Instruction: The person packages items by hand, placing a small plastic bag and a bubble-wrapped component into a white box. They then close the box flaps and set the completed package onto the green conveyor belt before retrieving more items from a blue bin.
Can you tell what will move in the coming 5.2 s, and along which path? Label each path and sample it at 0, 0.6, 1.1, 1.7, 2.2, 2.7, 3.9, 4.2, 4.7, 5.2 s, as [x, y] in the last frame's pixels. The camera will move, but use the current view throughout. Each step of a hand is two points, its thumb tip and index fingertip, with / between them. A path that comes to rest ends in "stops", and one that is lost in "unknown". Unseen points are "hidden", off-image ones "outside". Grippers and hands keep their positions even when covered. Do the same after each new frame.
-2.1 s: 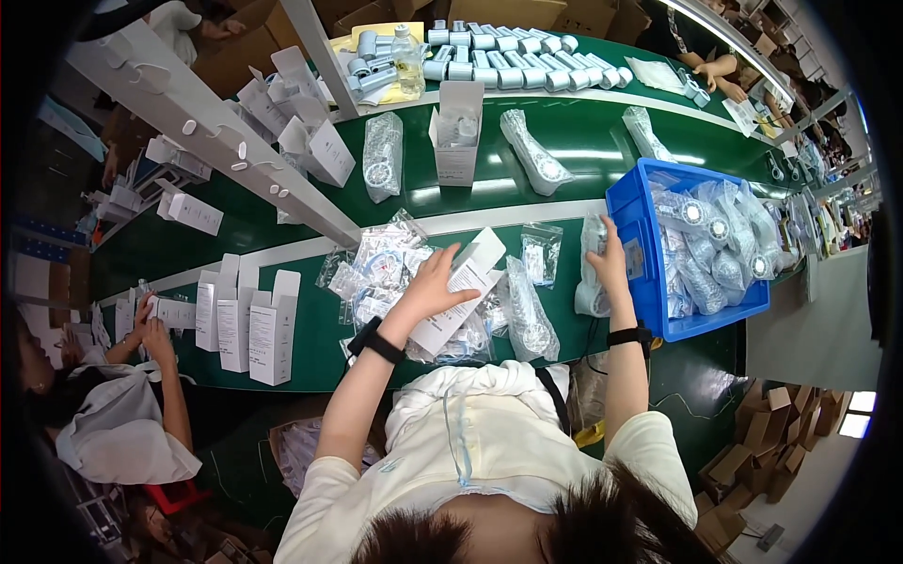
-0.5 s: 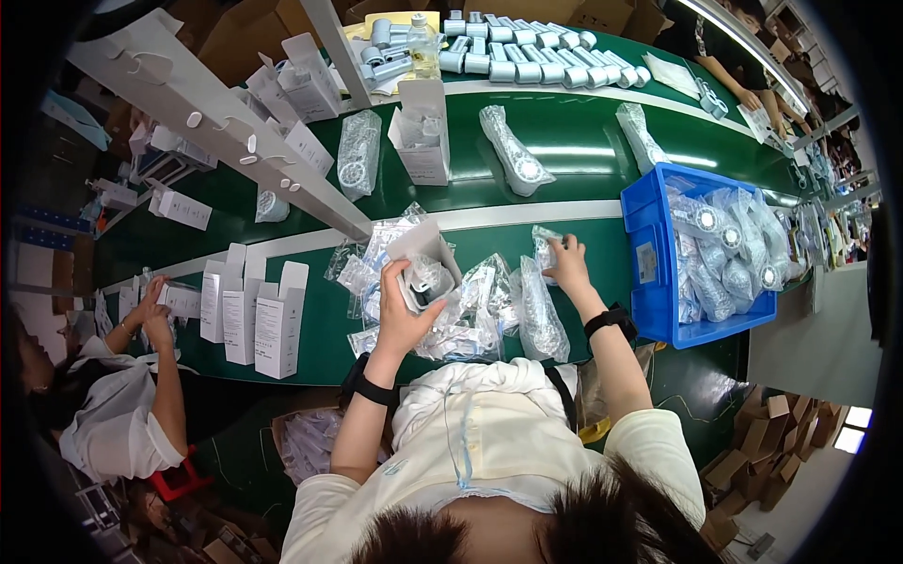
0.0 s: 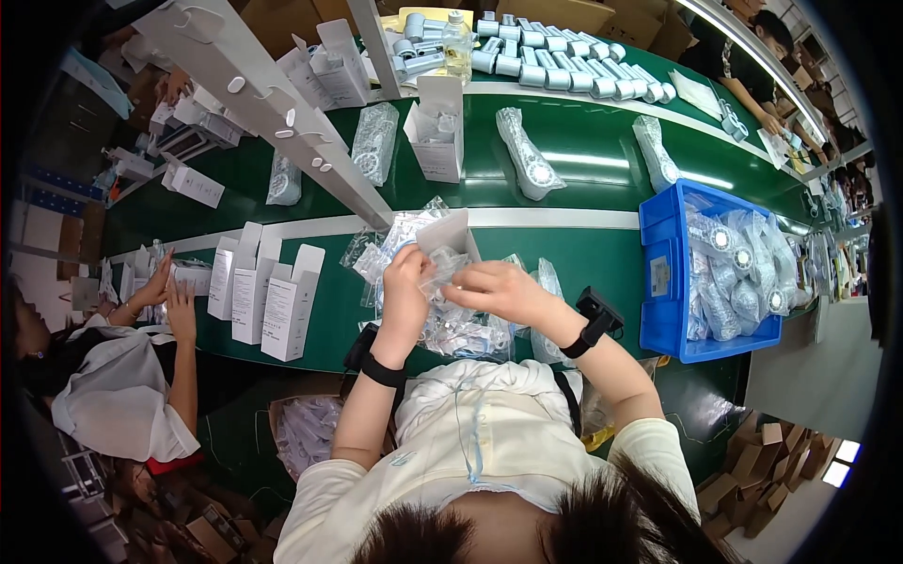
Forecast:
white product box: [447, 254] [462, 261] [587, 114] [491, 114] stops
white product box: [289, 310] [289, 310] [312, 304] [342, 317] [467, 265] [456, 256] [413, 246] [416, 243] [443, 244] [643, 134]
bubble-wrapped handheld fan: [549, 303] [549, 303] [549, 303] [555, 314] [546, 243] [460, 260] hidden hidden hidden hidden
small plastic accessory bag: [446, 271] [467, 267] hidden hidden hidden hidden hidden hidden hidden hidden
small plastic accessory bag: hidden hidden hidden hidden hidden hidden [414, 266] [420, 262] [443, 254] hidden
left hand: [437, 268]/[428, 265] [444, 272]/[437, 255] [327, 323]/[280, 299] [330, 317]/[302, 292] [476, 303]/[451, 258] [466, 283]/[426, 259] [403, 260]/[397, 260] [403, 254]/[398, 254] [368, 263]/[349, 244] [284, 309]/[263, 288]
right hand: [470, 293]/[462, 281] [466, 302]/[482, 234] [582, 126]/[620, 111] [548, 288]/[563, 265] [583, 220]/[589, 201] [511, 263]/[521, 232] [437, 281]/[427, 273] [433, 302]/[425, 287] [447, 287]/[471, 228] [634, 138]/[667, 137]

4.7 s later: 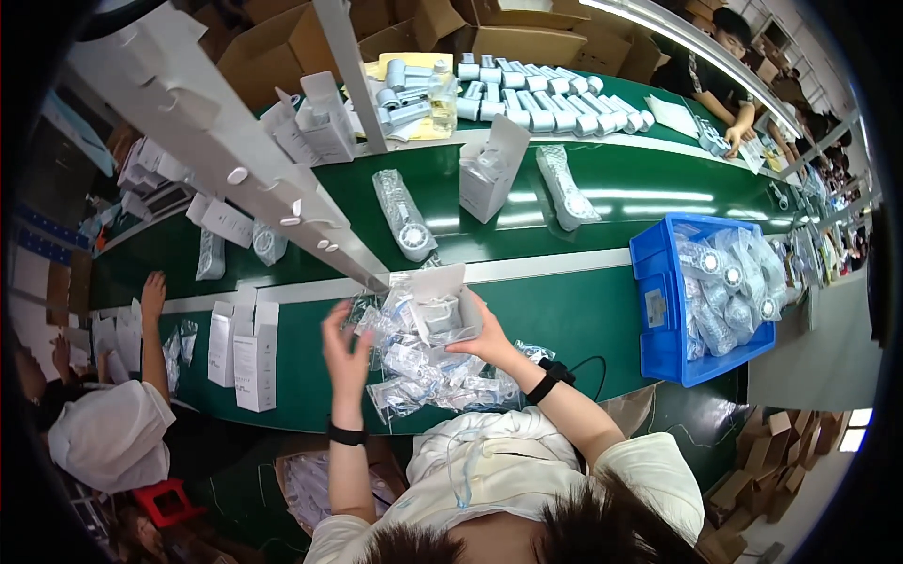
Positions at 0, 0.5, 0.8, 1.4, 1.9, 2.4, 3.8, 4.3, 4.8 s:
white product box: [446, 310] [629, 173] [618, 181] stops
white product box: [255, 364] [264, 366] [274, 371] [356, 392] [351, 378] [360, 368] stops
white product box: [223, 343] [223, 343] [224, 345] [304, 366] [321, 374] stops
bubble-wrapped handheld fan: hidden hidden hidden [696, 254] [701, 249] [676, 250] [562, 335] stops
bunch of bubble-wrapped fans: hidden hidden hidden hidden [750, 273] [750, 273] [734, 267] [726, 272] [731, 279]
left hand: [369, 331]/[347, 312] [282, 374]/[258, 354] [241, 339]/[206, 330] [328, 382]/[281, 371] [347, 374]/[315, 350] [440, 342]/[424, 316] [709, 265]/[703, 262] [702, 227]/[695, 229] [709, 257]/[700, 254]
right hand: [450, 348]/[468, 286] [619, 175]/[650, 169] [608, 188]/[643, 183] [328, 379]/[355, 339] [677, 273]/[680, 250] [686, 279]/[698, 270] [759, 271]/[750, 272] [748, 274]/[747, 272] [751, 283]/[744, 278]

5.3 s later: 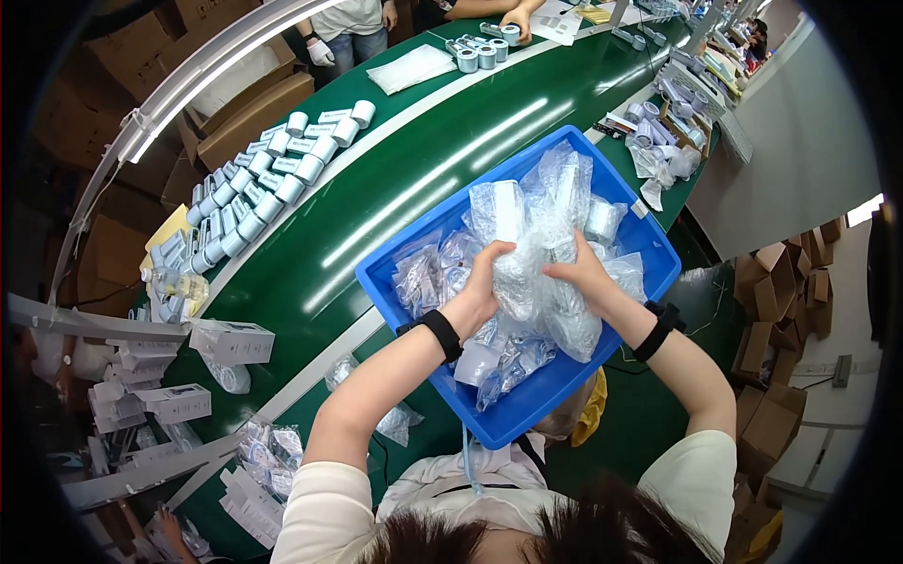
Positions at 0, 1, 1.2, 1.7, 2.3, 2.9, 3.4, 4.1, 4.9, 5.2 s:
white product box: [257, 502] [257, 502] [257, 502] [257, 502] [249, 495] [243, 462] [228, 451] [229, 480] [226, 487] [204, 451]
bunch of bubble-wrapped fans: [539, 254] [292, 447] [327, 429] [388, 366] hidden hidden hidden hidden hidden hidden
bubble-wrapped handheld fan: hidden hidden hidden [290, 402] [290, 402] [303, 380] [214, 446] [246, 470] hidden hidden
small plastic accessory bag: hidden hidden hidden hidden hidden hidden hidden [300, 419] [245, 468] hidden
left hand: [510, 242]/[529, 244] [273, 455]/[276, 419] [309, 435]/[312, 416] [327, 438]/[297, 424] [278, 504]/[255, 498] [287, 477]/[240, 457] [277, 458]/[239, 453] [271, 480]/[245, 482] [251, 477]/[248, 477] [231, 496]/[207, 496]
right hand: [547, 272]/[551, 234] [318, 481]/[311, 417] [335, 447]/[333, 405] [399, 377]/[401, 346] [277, 500]/[266, 468] [302, 377]/[287, 345] [222, 430]/[218, 410] [299, 412]/[290, 402] [278, 488]/[245, 477] [247, 436]/[216, 382]

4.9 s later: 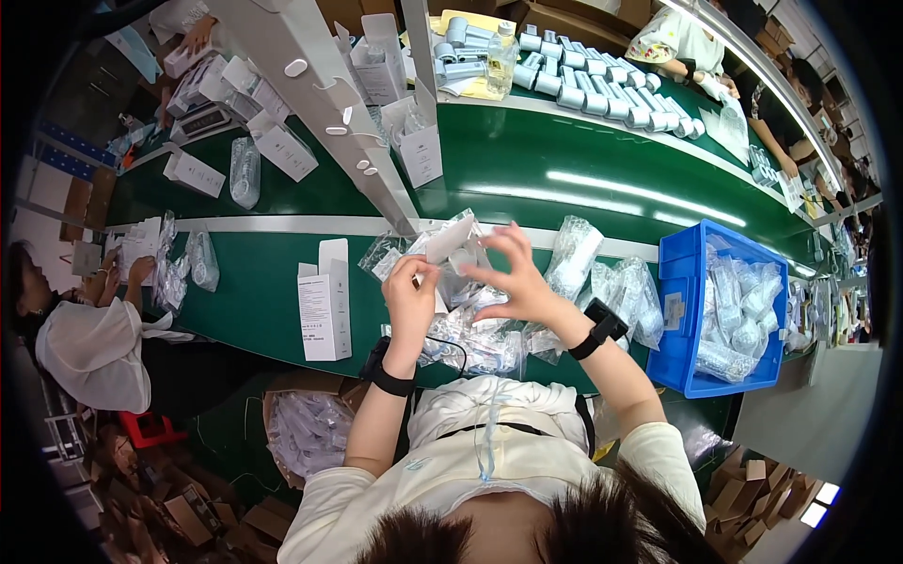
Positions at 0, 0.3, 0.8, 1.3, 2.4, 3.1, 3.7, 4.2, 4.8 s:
white product box: [454, 261] [504, 199] [469, 127] stops
white product box: [325, 309] [325, 309] [340, 316] [507, 258] [463, 256] [474, 271] [485, 270] [611, 150] [529, 136]
white product box: hidden hidden hidden hidden [363, 284] [363, 284] [363, 284] [380, 293] [449, 317]
bubble-wrapped handheld fan: [571, 257] [571, 257] [571, 257] [605, 247] [465, 272] [471, 282] hidden hidden hidden
bubble-wrapped handheld fan: [614, 300] [614, 300] [614, 300] [614, 300] [614, 300] [614, 300] [614, 300] [614, 300] [614, 321]
small plastic accessory bag: hidden hidden hidden hidden [509, 268] [494, 296] [482, 287] [582, 161] hidden
left hand: [438, 274]/[434, 271] [335, 272]/[303, 248] [345, 323]/[318, 289] [511, 301]/[489, 261] [459, 295]/[455, 279] [462, 311]/[457, 305] [441, 282]/[427, 260] [383, 310]/[356, 268] [462, 289]/[447, 264]
right hand: [474, 310]/[466, 270] [492, 235]/[525, 166] [556, 217]/[588, 186] [622, 231]/[658, 225] [540, 276]/[542, 265] [532, 292]/[527, 288] [479, 302]/[504, 230] [580, 183]/[626, 150] [601, 301]/[625, 283]

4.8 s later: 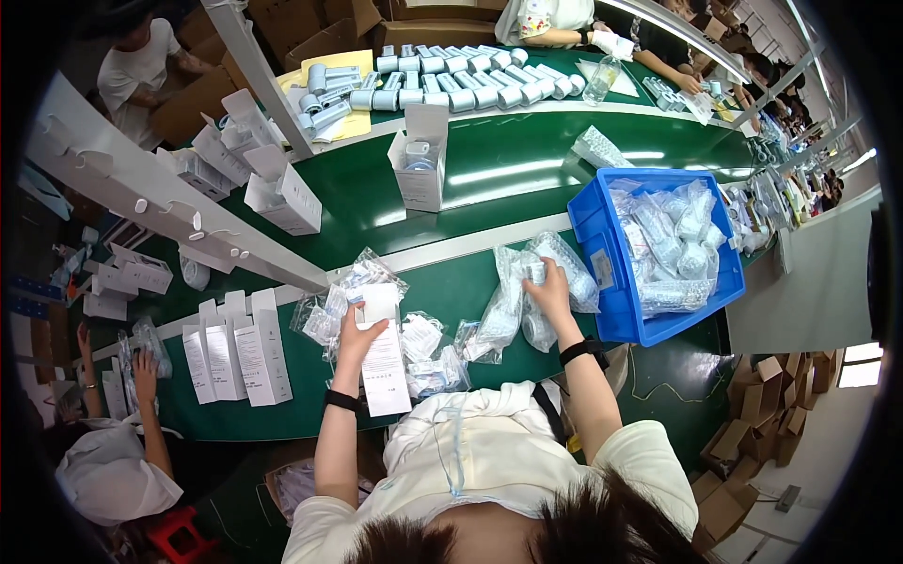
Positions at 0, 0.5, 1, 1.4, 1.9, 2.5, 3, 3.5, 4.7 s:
white product box: [381, 352] [411, 291] [397, 287] [365, 292] [375, 296] [414, 214] [330, 193] stops
white product box: [262, 357] [262, 357] [262, 357] [262, 357] [262, 357] [267, 352] [308, 393] [416, 355] [416, 302]
bubble-wrapped handheld fan: [499, 307] [499, 307] [499, 307] [499, 307] [499, 307] [499, 307] [499, 307] [511, 296] [424, 259]
bubble-wrapped handheld fan: [536, 303] [467, 272] [397, 289] [370, 287] hidden hidden hidden hidden hidden
small plastic accessory bag: hidden hidden hidden [419, 334] [381, 302] hidden hidden hidden hidden
left hand: [384, 323]/[363, 304] [434, 329]/[403, 303] [422, 312]/[381, 303] [385, 317]/[368, 302] [365, 300]/[358, 298] [273, 327]/[241, 316] [319, 382]/[268, 352] [408, 320]/[395, 292] [444, 316]/[404, 290]
right hand: [528, 284]/[546, 259] [524, 224]/[538, 204] [412, 293]/[407, 253] [430, 323]/[423, 302] [410, 313]/[394, 305] [419, 249]/[442, 180] [478, 223]/[498, 182] [511, 282]/[531, 246] [457, 252]/[475, 225]

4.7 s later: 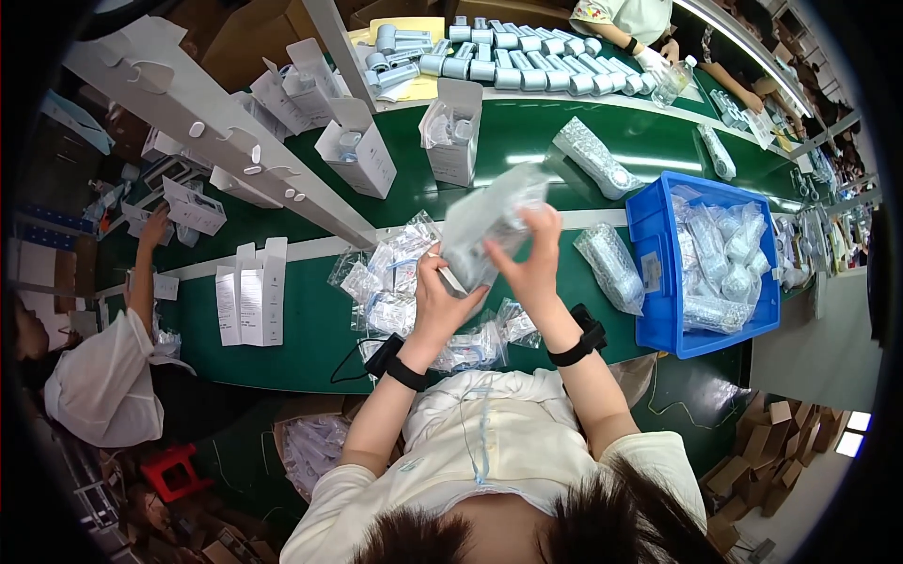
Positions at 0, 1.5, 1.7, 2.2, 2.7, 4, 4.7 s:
white product box: [459, 275] [457, 268] [448, 265] [438, 265] [446, 217] [426, 138] [426, 138]
white product box: [261, 300] [261, 300] [261, 300] [261, 300] [264, 309] [496, 232] [483, 267]
bubble-wrapped handheld fan: [611, 268] [611, 268] [611, 268] [611, 268] [611, 268] [567, 221] [485, 269]
small plastic accessory bag: hidden hidden [477, 265] [453, 273] [461, 245] hidden hidden
left hand: [487, 292]/[450, 260] [456, 283]/[453, 278] [443, 269]/[437, 272] [436, 265]/[428, 265] [280, 325]/[252, 293] [508, 272]/[486, 238] [491, 296]/[471, 259]
right hand: [513, 227]/[535, 203] [464, 287]/[465, 265] [490, 298]/[477, 278] [472, 322]/[454, 297] [460, 263]/[481, 190] [614, 196]/[626, 186] [530, 321]/[533, 298]

